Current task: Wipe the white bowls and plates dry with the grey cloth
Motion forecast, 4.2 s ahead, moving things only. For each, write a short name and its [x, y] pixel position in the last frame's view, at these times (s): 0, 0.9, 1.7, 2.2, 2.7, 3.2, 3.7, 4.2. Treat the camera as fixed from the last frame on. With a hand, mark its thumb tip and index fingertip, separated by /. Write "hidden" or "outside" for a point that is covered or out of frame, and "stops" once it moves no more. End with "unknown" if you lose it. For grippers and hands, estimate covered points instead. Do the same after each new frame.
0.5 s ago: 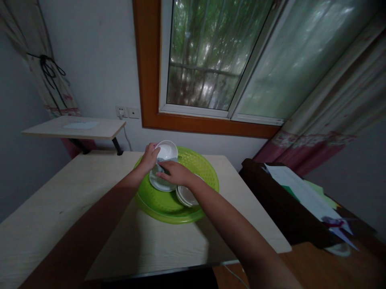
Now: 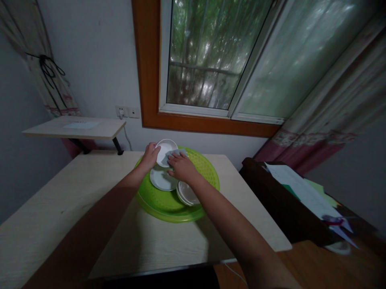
grey cloth: [173, 155] [164, 163] [161, 166] [175, 155] [167, 163] [172, 158] [178, 151] [171, 157]
right hand: [168, 173]/[167, 162] [161, 172]/[160, 164] [159, 175]/[158, 162] [174, 163]/[170, 161] [170, 170]/[165, 168] [170, 167]/[166, 164] [175, 162]/[173, 163] [165, 175]/[165, 166]

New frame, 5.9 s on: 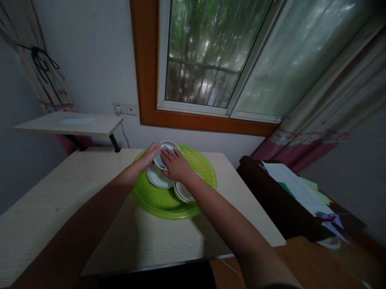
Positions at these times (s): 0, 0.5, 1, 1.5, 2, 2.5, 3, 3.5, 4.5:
grey cloth: [166, 152] [163, 154] [164, 151] [165, 156] [164, 152] [166, 155] [160, 158] [158, 156] [159, 159]
right hand: [163, 171]/[161, 154] [160, 168]/[165, 160] [157, 174]/[158, 158] [160, 170]/[167, 161] [163, 171]/[157, 159] [165, 169]/[166, 159] [166, 169]/[158, 163] [158, 164]/[158, 164] [162, 169]/[160, 162]

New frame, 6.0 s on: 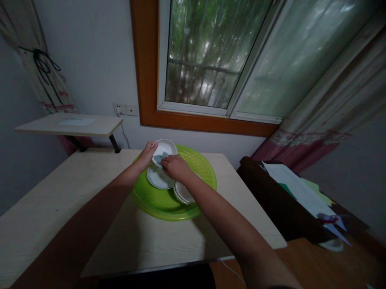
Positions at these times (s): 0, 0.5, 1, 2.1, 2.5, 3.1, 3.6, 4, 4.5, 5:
grey cloth: [161, 158] [168, 153] [158, 160] [158, 159] [168, 153] [161, 158] [164, 155] [161, 160] [160, 157] [164, 155]
right hand: [164, 169]/[163, 166] [169, 162]/[167, 160] [156, 173]/[155, 163] [160, 164]/[155, 163] [163, 163]/[165, 160] [156, 171]/[154, 162] [157, 169]/[163, 155] [157, 173]/[163, 164] [158, 177]/[155, 160] [162, 173]/[162, 154]

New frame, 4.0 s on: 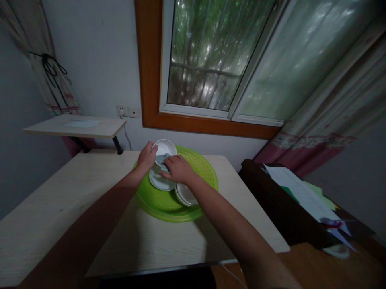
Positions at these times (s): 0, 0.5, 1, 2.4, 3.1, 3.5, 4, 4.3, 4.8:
grey cloth: [163, 161] [162, 159] [167, 156] [163, 161] [169, 155] [171, 154] [162, 159] [162, 159] [169, 156]
left hand: [156, 146]/[157, 147] [158, 147]/[159, 149] [162, 150]/[163, 153] [155, 144]/[155, 146] [158, 146]/[158, 147] [158, 146]/[157, 146] [155, 146]/[151, 142] [155, 147]/[152, 142] [156, 148]/[156, 143]
right hand: [159, 175]/[165, 165] [160, 178]/[158, 162] [164, 174]/[164, 156] [164, 162]/[159, 164] [168, 165]/[165, 163] [171, 163]/[169, 163] [159, 172]/[160, 163] [158, 171]/[158, 163] [164, 175]/[163, 162]

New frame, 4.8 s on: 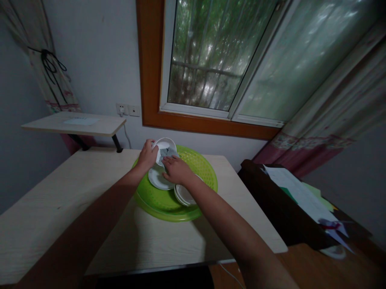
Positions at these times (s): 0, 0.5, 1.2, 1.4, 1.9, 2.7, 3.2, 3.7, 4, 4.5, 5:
grey cloth: [168, 155] [164, 158] [164, 157] [170, 153] [164, 157] [169, 155] [164, 158] [172, 152] [162, 160] [166, 156] [162, 160]
right hand: [163, 174]/[162, 161] [164, 172]/[160, 161] [158, 172]/[157, 160] [159, 171]/[162, 157] [157, 175]/[159, 160] [158, 173]/[166, 162] [165, 168]/[159, 161] [171, 161]/[168, 158] [163, 176]/[160, 162] stops

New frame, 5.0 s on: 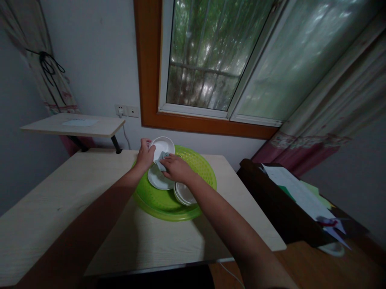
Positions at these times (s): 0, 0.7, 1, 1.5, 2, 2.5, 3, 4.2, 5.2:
small white dish: [162, 151] [164, 151] [163, 154] [163, 152] [163, 150] [165, 153] [164, 152] [167, 158] [161, 149]
grey cloth: [162, 161] [166, 158] [171, 156] [166, 156] [158, 164] [168, 156] [161, 158] [162, 161] [169, 153]
left hand: [153, 146]/[151, 141] [155, 147]/[153, 142] [157, 147]/[156, 143] [155, 148]/[155, 142] [154, 148]/[154, 140] [157, 151]/[157, 143] [155, 149]/[154, 142] [160, 152]/[159, 146] [152, 147]/[149, 140]
right hand: [163, 173]/[160, 162] [167, 166]/[162, 163] [169, 165]/[169, 164] [170, 165]/[165, 158] [159, 173]/[158, 161] [169, 166]/[168, 159] [165, 168]/[163, 164] [164, 164]/[166, 157] [170, 163]/[166, 159]

